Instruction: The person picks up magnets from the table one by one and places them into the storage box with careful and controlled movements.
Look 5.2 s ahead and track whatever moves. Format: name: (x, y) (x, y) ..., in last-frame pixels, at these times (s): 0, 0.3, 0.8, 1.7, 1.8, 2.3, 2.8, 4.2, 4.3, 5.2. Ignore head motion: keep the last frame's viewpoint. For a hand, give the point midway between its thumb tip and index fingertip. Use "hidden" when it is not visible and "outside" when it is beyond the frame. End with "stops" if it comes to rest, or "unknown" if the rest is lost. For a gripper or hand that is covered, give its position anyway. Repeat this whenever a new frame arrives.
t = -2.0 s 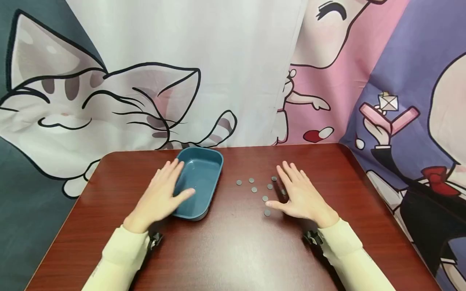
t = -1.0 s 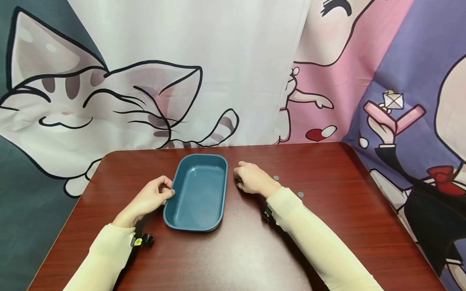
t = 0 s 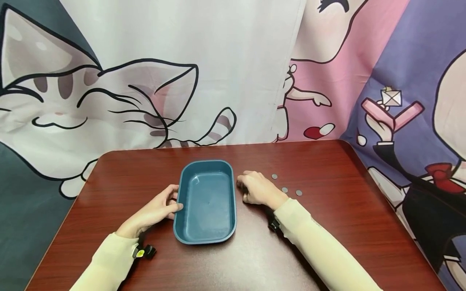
blue plastic storage box: (206, 202) (208, 204) (211, 205) (219, 206) (219, 206) (223, 207) stops
left hand: (182, 198) (185, 200) (188, 202) (195, 202) (197, 202) (201, 203) (200, 204) (199, 199) stops
right hand: (242, 192) (247, 195) (242, 188) (224, 216) (225, 216) (219, 219) (223, 202) (207, 195) stops

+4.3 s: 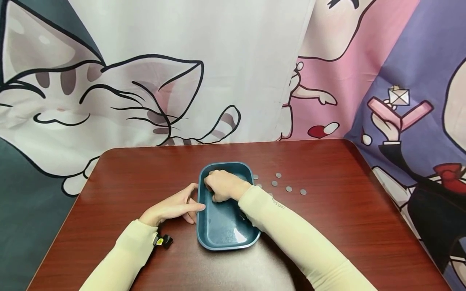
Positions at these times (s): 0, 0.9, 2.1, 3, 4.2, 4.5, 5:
small gray round magnet: (303, 192) (303, 192) hidden hidden (296, 192) (282, 187) (251, 179)
right hand: (211, 194) (211, 191) (280, 187) (305, 194) (298, 195) (282, 188) (251, 180)

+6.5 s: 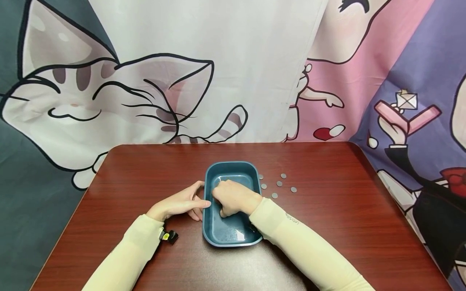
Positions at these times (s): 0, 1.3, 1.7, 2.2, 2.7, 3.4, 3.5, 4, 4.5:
right hand: (221, 210) (219, 209) (217, 205) (233, 190) (270, 185) (287, 190) (289, 191) (291, 190) (291, 196)

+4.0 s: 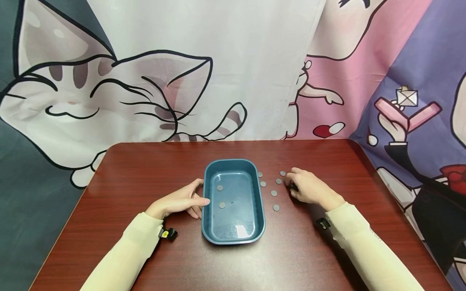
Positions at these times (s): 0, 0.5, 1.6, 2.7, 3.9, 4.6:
right hand: (290, 188) (291, 193) (262, 181) (221, 197) (221, 202) (220, 197)

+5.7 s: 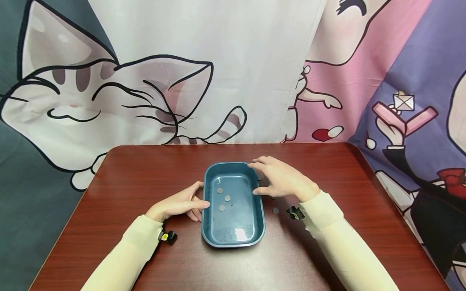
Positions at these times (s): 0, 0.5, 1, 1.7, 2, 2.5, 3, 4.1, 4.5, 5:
small gray round magnet: hidden hidden hidden hidden hidden hidden (278, 180) (237, 179) (229, 186) hidden
right hand: (250, 180) (274, 180) (280, 178) (285, 181) (289, 185) (287, 185) (277, 182) (236, 181) (228, 188) (227, 190)

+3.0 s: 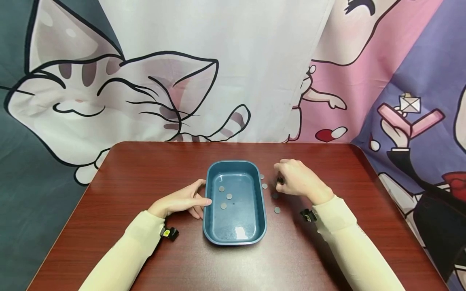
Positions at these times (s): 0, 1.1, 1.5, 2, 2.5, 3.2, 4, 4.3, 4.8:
small gray round magnet: (280, 179) (240, 178) (231, 184) hidden hidden hidden hidden hidden (237, 187)
right hand: (280, 181) (239, 179) (230, 187) (229, 188) (232, 190) (232, 189) (221, 186) (226, 184) (256, 179)

